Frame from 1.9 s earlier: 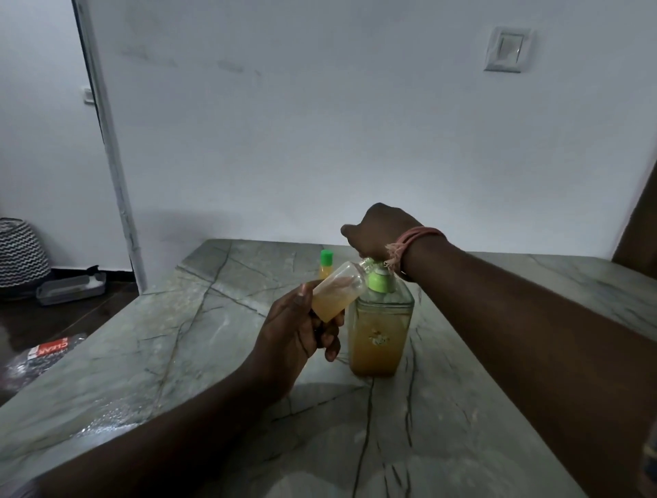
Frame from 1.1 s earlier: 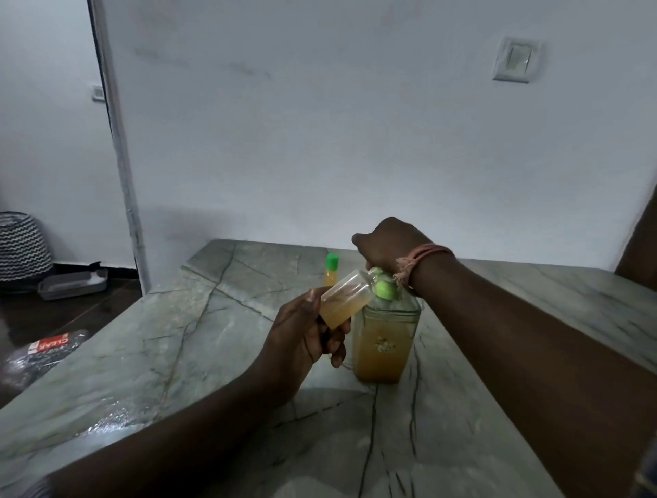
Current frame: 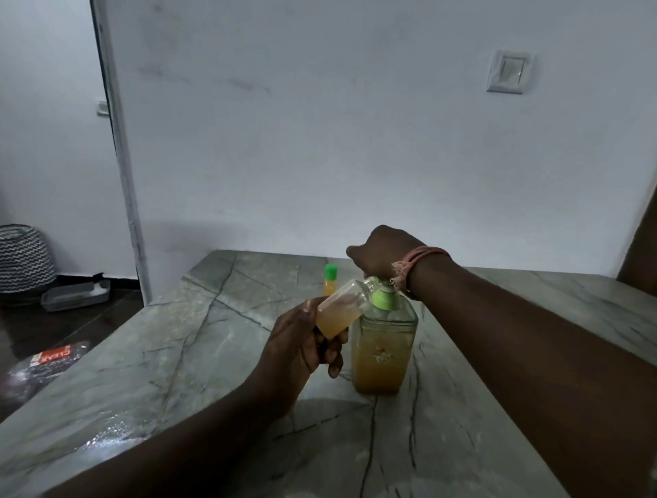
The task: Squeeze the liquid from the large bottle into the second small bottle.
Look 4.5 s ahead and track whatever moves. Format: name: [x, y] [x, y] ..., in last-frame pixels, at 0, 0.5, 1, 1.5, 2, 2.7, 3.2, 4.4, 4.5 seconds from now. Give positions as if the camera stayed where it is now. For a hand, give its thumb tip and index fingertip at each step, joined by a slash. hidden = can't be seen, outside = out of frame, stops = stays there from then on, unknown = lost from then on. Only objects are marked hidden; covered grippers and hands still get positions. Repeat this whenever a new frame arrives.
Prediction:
left hand: [320, 305]/[346, 300] [320, 306]/[348, 301] [319, 306]/[343, 300] [319, 306]/[343, 300] [320, 305]/[343, 300] [323, 305]/[347, 300] [322, 305]/[347, 296] [337, 310]/[357, 300] [340, 309]/[362, 306]
right hand: [355, 248]/[366, 264] [352, 246]/[367, 261] [353, 253]/[367, 264] [355, 249]/[369, 262] [353, 245]/[370, 258] [349, 239]/[365, 266] [350, 234]/[366, 263] [368, 241]/[381, 251] [369, 244]/[382, 256]

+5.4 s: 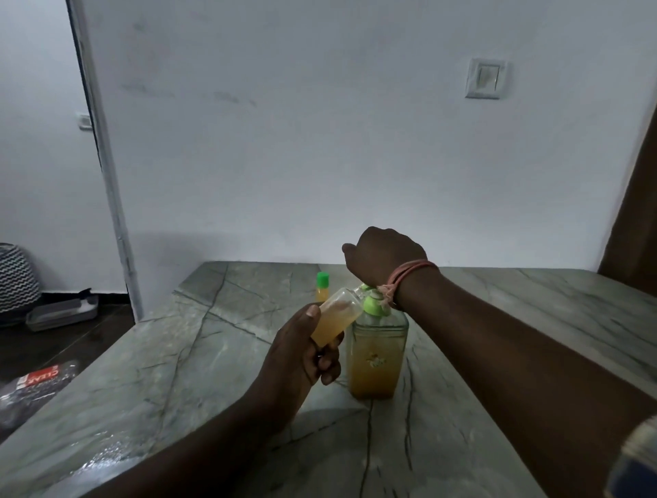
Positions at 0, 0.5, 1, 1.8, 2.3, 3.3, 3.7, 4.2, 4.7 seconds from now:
right hand: [353, 245]/[367, 260] [344, 248]/[362, 264] [344, 242]/[364, 257] [340, 246]/[366, 258] [339, 249]/[360, 257] [349, 251]/[362, 261] [351, 252]/[369, 265] [350, 248]/[368, 261] [350, 246]/[367, 259]

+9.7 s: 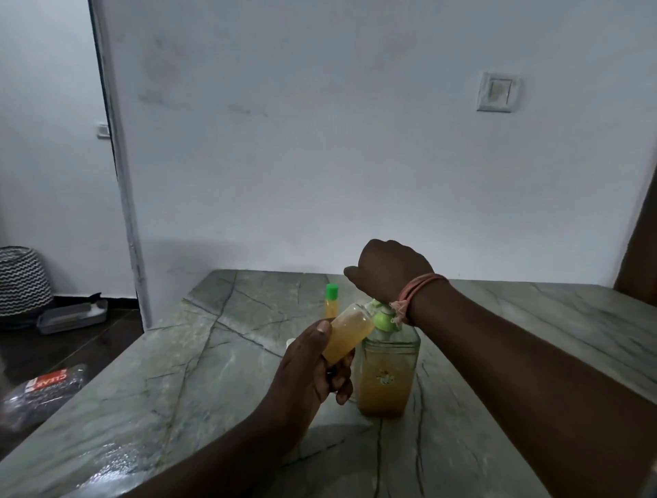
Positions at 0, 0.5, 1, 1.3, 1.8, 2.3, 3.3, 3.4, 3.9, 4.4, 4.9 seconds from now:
left hand: [332, 330]/[352, 327] [332, 330]/[350, 327] [332, 330]/[352, 324] [331, 331]/[350, 327] [334, 329]/[350, 331] [332, 330]/[352, 327] [333, 326]/[351, 323] [333, 330]/[352, 326] [344, 333]/[358, 318] [348, 334]/[359, 315] [342, 331]/[358, 317]

